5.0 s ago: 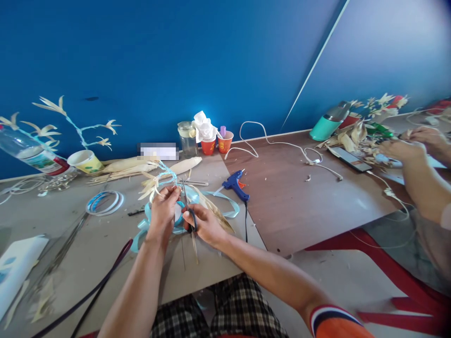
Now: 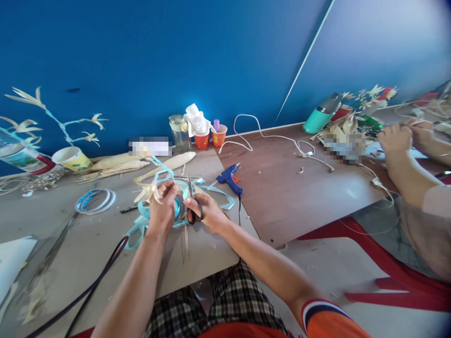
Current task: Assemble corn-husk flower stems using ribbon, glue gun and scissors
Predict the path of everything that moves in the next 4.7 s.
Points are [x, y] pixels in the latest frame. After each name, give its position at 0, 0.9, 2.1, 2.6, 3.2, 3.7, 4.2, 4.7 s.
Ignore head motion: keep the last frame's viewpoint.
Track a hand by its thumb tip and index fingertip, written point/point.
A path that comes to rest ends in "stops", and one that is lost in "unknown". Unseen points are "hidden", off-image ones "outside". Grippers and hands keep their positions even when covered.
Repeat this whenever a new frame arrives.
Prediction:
corn-husk flower stem wrapped in blue ribbon: hidden [156, 174] [174, 175] [182, 173] [186, 173] [193, 168] [191, 170] [176, 171]
black-handled scissors: [192, 203] [199, 194] [195, 203] stops
right hand: [183, 200]/[190, 209] [196, 197]/[200, 179] [175, 187]/[176, 189] [180, 186]/[186, 188] [183, 182]/[189, 186] [184, 179]/[190, 185] [186, 180]/[191, 186] [186, 178]/[188, 188]

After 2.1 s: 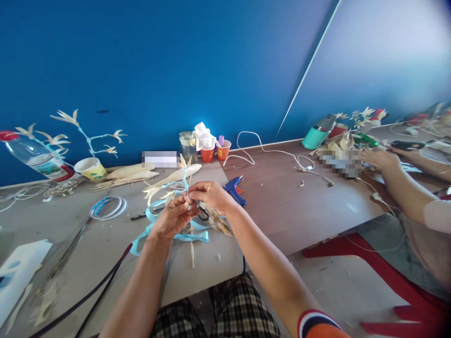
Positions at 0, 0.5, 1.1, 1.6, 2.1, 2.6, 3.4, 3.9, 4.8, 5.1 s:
corn-husk flower stem wrapped in blue ribbon: [185, 184] [192, 183] [195, 183] [201, 179] [199, 180] [186, 181] [198, 179] [199, 178] [188, 179] [179, 176]
left hand: [190, 205]/[190, 203] [196, 204]/[196, 202] [197, 200]/[197, 202] [199, 200]/[199, 201] [202, 199]/[201, 204] [192, 194]/[190, 197] [197, 199]/[196, 202] [202, 202]/[199, 204] [190, 196]/[189, 198] [185, 193]/[184, 196]
right hand: [186, 195]/[186, 197] [190, 195]/[195, 197] [192, 191]/[197, 195] [193, 189]/[197, 194] [194, 189]/[199, 195] [194, 187]/[196, 197] [194, 188]/[195, 192] [197, 186]/[198, 190] [193, 191]/[190, 189] [207, 197]/[209, 196]

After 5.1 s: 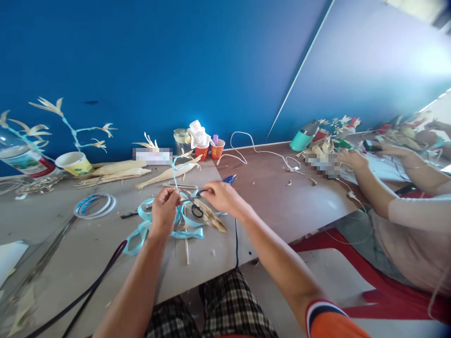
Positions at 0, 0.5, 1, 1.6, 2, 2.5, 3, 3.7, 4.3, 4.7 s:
corn-husk flower stem wrapped in blue ribbon: [174, 173] [181, 172] [190, 173] [198, 173] [195, 174] [202, 172] [199, 175] [200, 174] [200, 174] [195, 173]
left hand: [180, 191]/[179, 193] [185, 192]/[185, 194] [191, 195]/[192, 198] [193, 195]/[193, 198] [194, 195]/[193, 201] [191, 194]/[193, 200] [192, 193]/[191, 199] [189, 194]/[191, 201] [186, 192]/[186, 199] [186, 191]/[183, 200]
right hand: [202, 194]/[204, 193] [209, 187]/[206, 187] [190, 192]/[186, 191] [191, 185]/[195, 190] unknown

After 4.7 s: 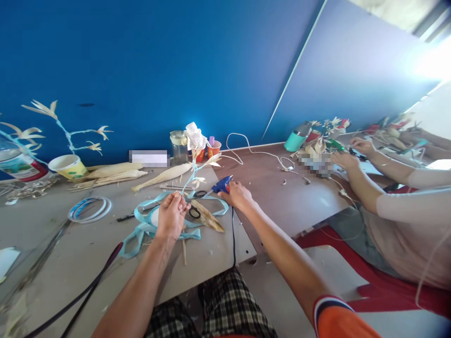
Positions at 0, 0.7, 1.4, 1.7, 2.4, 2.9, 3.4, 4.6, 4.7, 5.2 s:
blue hot glue gun: [223, 186] [235, 178] [207, 198] [204, 204] [200, 207] [202, 205] [205, 204] [228, 193] stops
left hand: [184, 192]/[181, 201] [184, 192]/[181, 199] [176, 191]/[177, 198] [176, 192]/[178, 199] [175, 192]/[178, 200] [175, 193]/[178, 200] [174, 193]/[179, 197] [182, 194]/[186, 198] [182, 194]/[186, 197] [194, 200]/[193, 195]
right hand: [220, 193]/[229, 187] [235, 183]/[235, 185] [203, 212]/[205, 207] [200, 216]/[204, 211] [198, 217]/[202, 213] [199, 216]/[203, 212] [202, 216]/[205, 212] [188, 183]/[192, 190] [188, 183]/[193, 190] [192, 181]/[196, 188]

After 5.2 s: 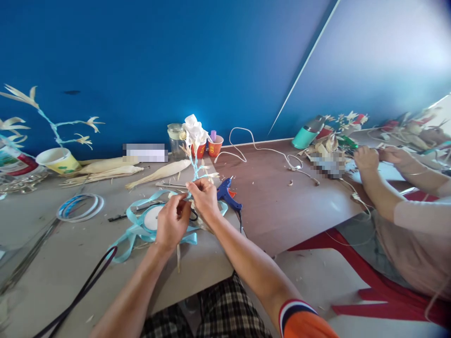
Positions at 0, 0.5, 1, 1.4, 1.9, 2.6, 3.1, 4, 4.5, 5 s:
corn-husk flower stem wrapped in blue ribbon: [196, 173] [194, 173] [196, 172] [194, 173] [198, 173] [192, 175] [194, 174] [195, 175] [189, 181] [192, 179]
left hand: [189, 203]/[188, 197] [184, 200]/[185, 198] [187, 202]/[191, 198] [188, 202]/[193, 200] [180, 196]/[182, 200] [186, 200]/[187, 203] [177, 193]/[180, 198] [172, 191]/[178, 197] [193, 208]/[186, 209] [186, 200]/[179, 200]
right hand: [187, 182]/[192, 190] [187, 184]/[190, 188] [187, 182]/[193, 191] [186, 184]/[193, 192] [189, 182]/[197, 193] [185, 186]/[191, 196] stops

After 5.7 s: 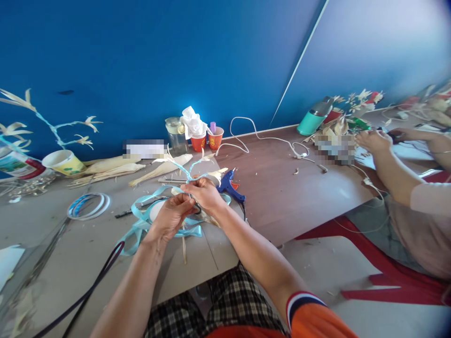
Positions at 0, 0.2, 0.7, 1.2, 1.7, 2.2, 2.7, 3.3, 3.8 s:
left hand: [195, 201]/[191, 203] [197, 200]/[191, 205] [194, 197]/[193, 197] [188, 195]/[187, 200] [197, 201]/[194, 206] [202, 205]/[192, 212] [188, 192]/[190, 196] [197, 201]/[188, 208] [182, 190]/[189, 197]
right hand: [180, 185]/[192, 195] [180, 186]/[194, 195] [181, 186]/[189, 194] [184, 184]/[184, 187] [192, 174]/[195, 181] [189, 175]/[192, 182] [189, 177]/[191, 184] [185, 180]/[188, 185] [185, 182]/[187, 186]

